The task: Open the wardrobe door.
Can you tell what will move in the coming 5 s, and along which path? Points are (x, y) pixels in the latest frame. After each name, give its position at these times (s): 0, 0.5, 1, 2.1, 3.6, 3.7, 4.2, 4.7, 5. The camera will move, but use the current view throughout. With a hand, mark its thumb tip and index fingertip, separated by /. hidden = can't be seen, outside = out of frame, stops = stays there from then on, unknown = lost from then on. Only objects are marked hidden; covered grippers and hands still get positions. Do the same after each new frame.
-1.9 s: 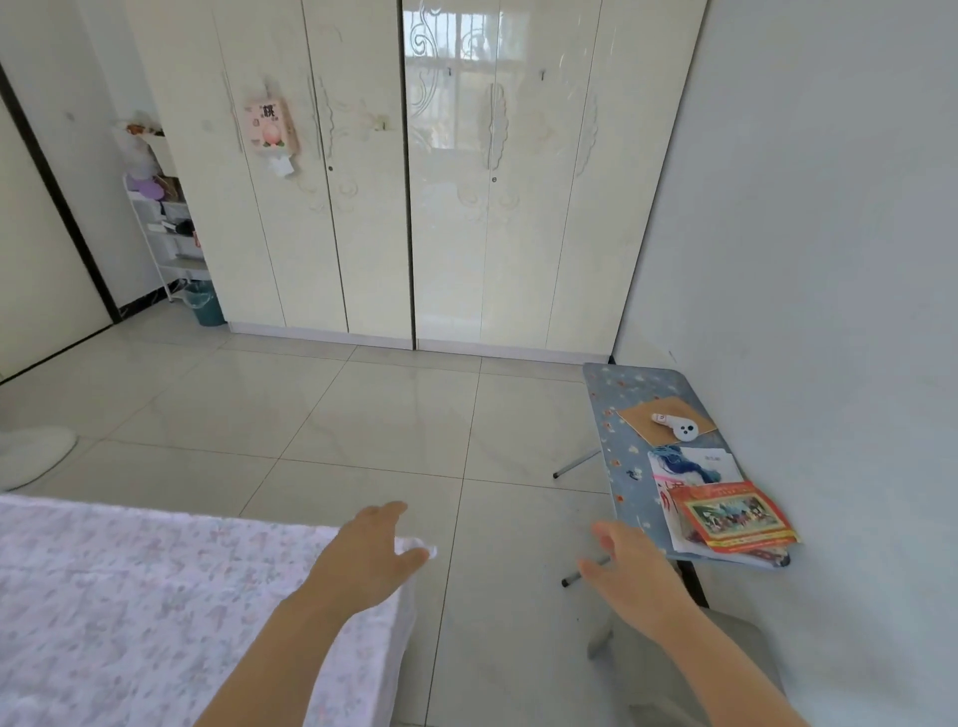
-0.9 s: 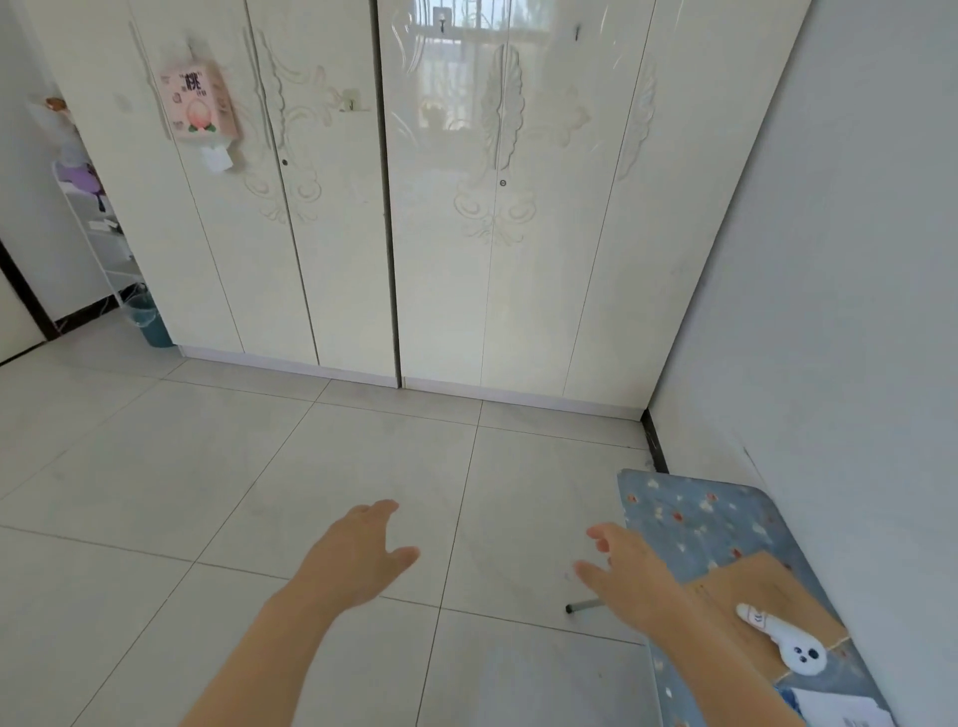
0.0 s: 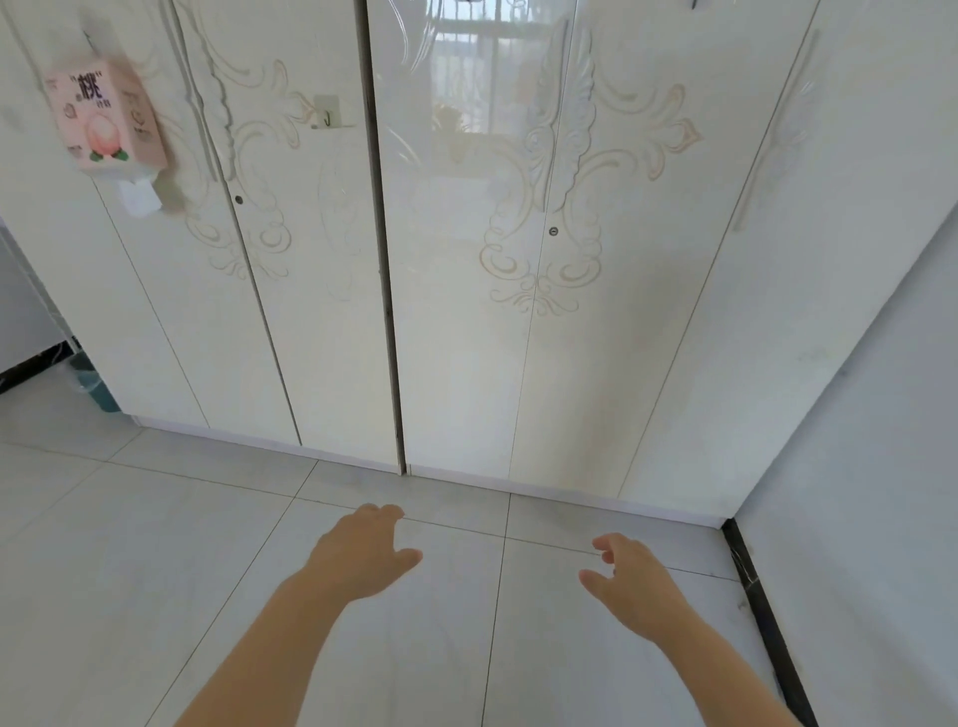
white wardrobe door with keyhole: (626, 243) (626, 243) (626, 243) (652, 139) (697, 66) (696, 57) (819, 60) (894, 50) (889, 61)
left hand: (419, 540)/(403, 497) (442, 380)/(433, 360) (454, 307)/(453, 296) (541, 127)/(548, 97) (622, 85)/(636, 52) (656, 93)/(659, 54) (788, 133)/(814, 70) (848, 136)/(861, 58) (854, 154)/(849, 70)
right hand: (580, 567)/(591, 536) (548, 403)/(561, 391) (529, 345)/(543, 340) (566, 129)/(591, 111) (698, 77)/(680, 102) (721, 72)/(716, 89) (799, 87)/(836, 22) (867, 157)/(907, 93) (882, 145)/(912, 81)

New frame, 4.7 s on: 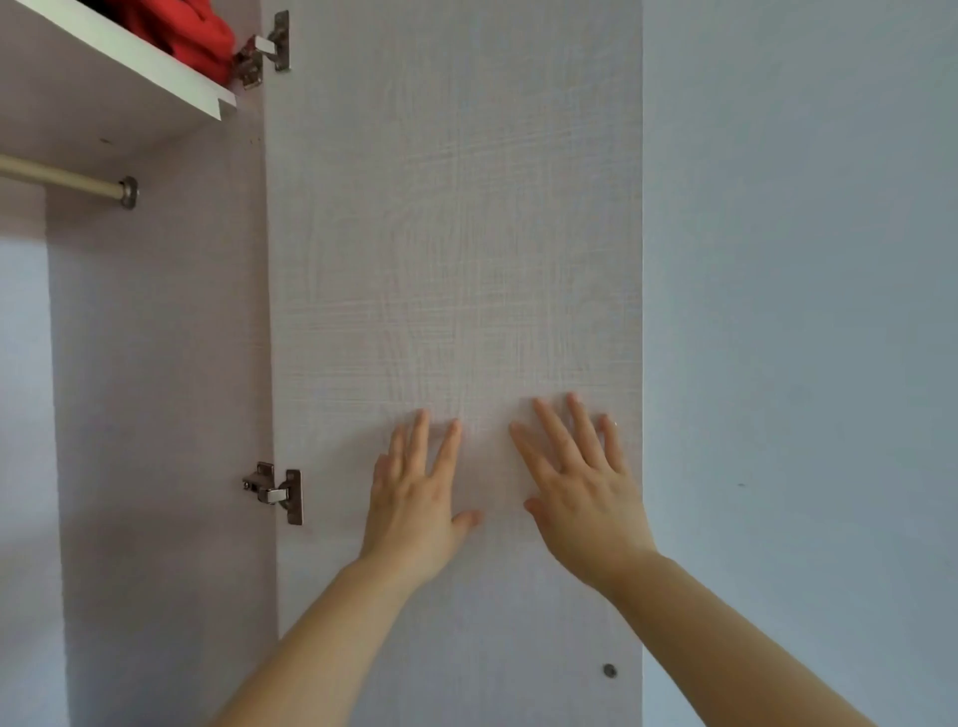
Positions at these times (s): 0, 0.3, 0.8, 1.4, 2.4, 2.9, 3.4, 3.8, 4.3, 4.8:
white wardrobe door with keyhole: (457, 390) (460, 402) (465, 424) (465, 424) hidden hidden hidden hidden hidden hidden
left hand: (481, 495)/(448, 406) (483, 507)/(448, 423) (291, 563)/(256, 485) unknown
right hand: (534, 522)/(526, 442) (531, 500)/(521, 429) (370, 588)/(343, 527) outside unknown

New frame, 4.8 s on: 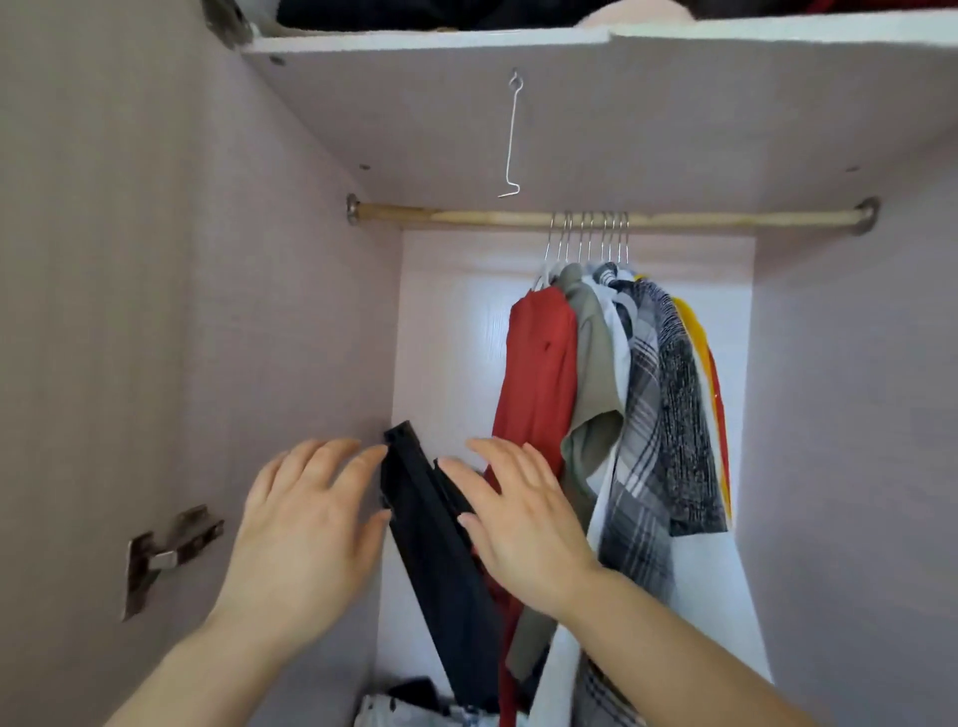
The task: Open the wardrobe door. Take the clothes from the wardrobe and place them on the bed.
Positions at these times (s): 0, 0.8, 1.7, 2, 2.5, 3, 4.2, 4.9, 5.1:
red ribbed sweater on a hanger: (534, 397) (556, 418) (557, 381) (525, 392) (447, 514) outside hidden hidden hidden
left hand: (375, 528)/(368, 469) (504, 367)/(499, 329) (512, 277)/(505, 249) (475, 300)/(474, 274) (396, 456)/(397, 430) outside/(271, 692) unknown
right hand: (467, 518)/(449, 461) (587, 350)/(612, 317) (564, 258)/(568, 243) (540, 284)/(539, 265) (466, 429)/(460, 410) (380, 609)/(361, 587) unknown

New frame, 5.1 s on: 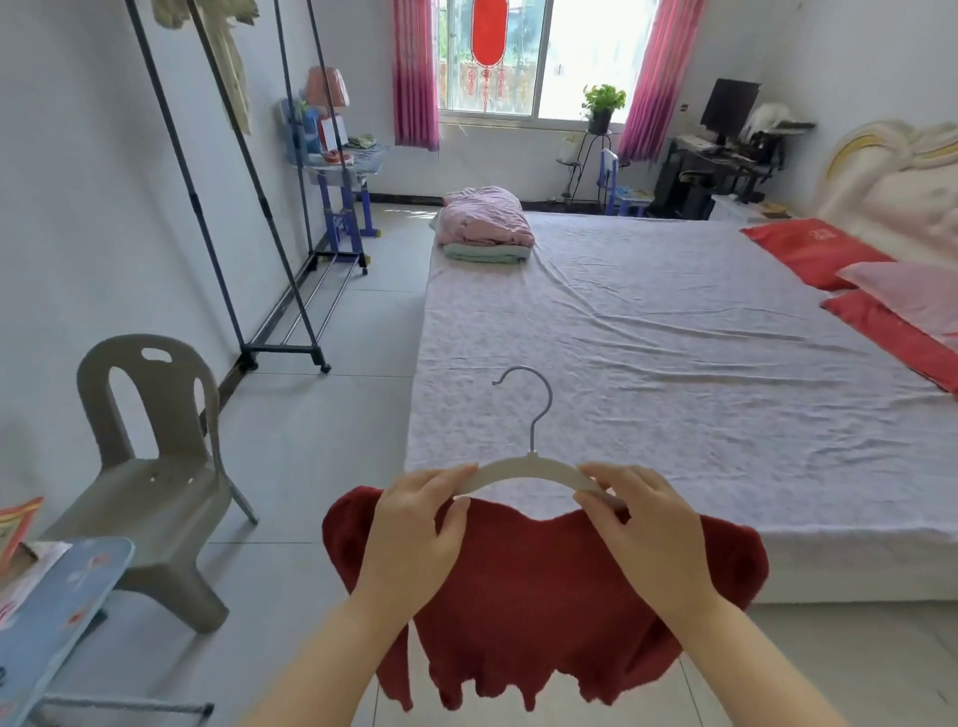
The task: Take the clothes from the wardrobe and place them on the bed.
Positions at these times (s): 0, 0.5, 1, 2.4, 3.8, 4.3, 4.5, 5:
red ribbed sweater on a hanger: (531, 600) (494, 454) (490, 440) (498, 480) stops
left hand: (461, 498)/(476, 459) (450, 358)/(459, 341) (453, 327)/(454, 320) (616, 390)/(639, 378) unknown
right hand: (576, 500)/(578, 470) (522, 363)/(522, 354) (501, 331)/(499, 329) (669, 468)/(700, 463) unknown

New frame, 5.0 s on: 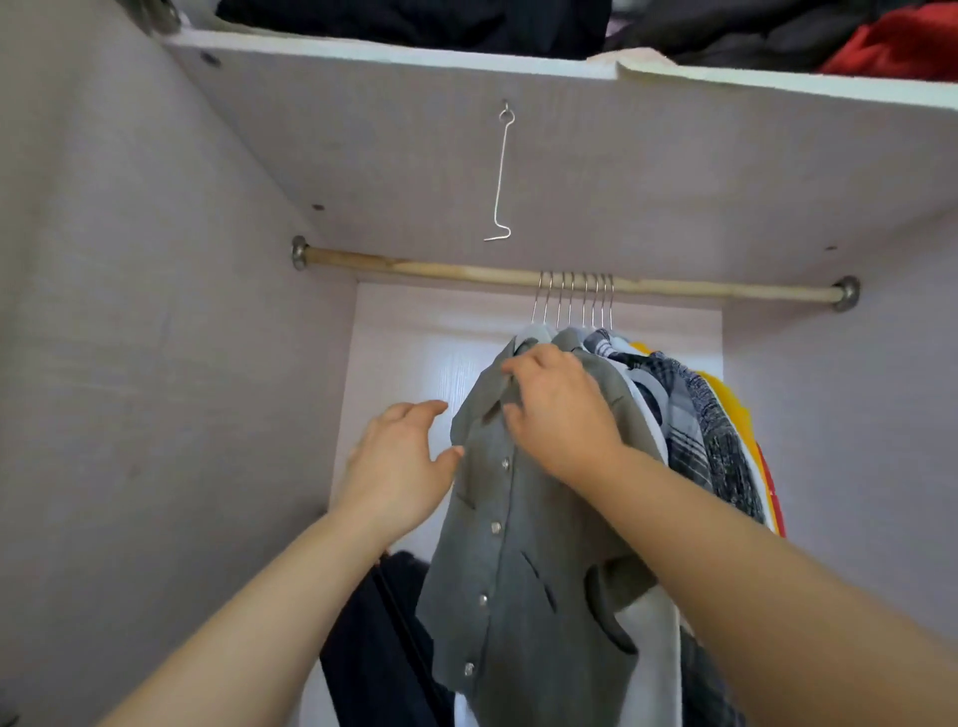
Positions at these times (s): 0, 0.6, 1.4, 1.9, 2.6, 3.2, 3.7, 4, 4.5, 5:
olive green button shirt on a hanger: (524, 547) (553, 496) (432, 615) outside hidden hidden hidden hidden hidden hidden
left hand: (458, 436)/(440, 388) (473, 397)/(464, 360) (371, 471)/(361, 436) outside unknown
right hand: (509, 394)/(501, 353) (543, 344)/(553, 316) (431, 454)/(422, 430) outside unknown

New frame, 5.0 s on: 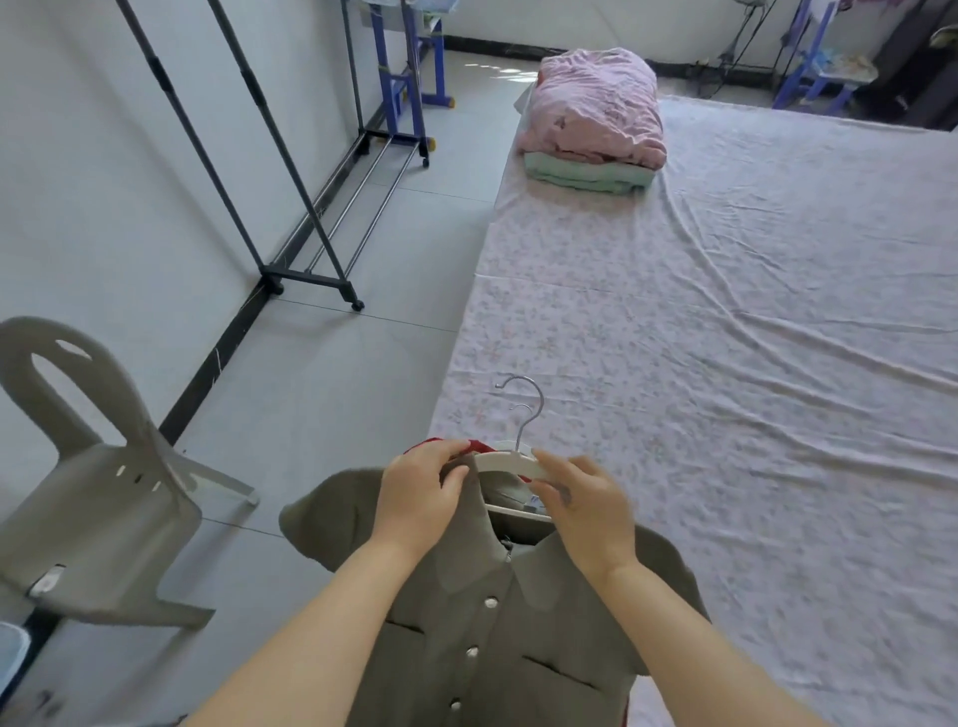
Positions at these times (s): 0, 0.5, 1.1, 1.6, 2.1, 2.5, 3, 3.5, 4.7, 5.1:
left hand: (463, 465)/(468, 437) (466, 478)/(463, 450) (599, 614)/(618, 601) outside unknown
right hand: (536, 478)/(531, 444) (567, 524)/(566, 496) outside unknown

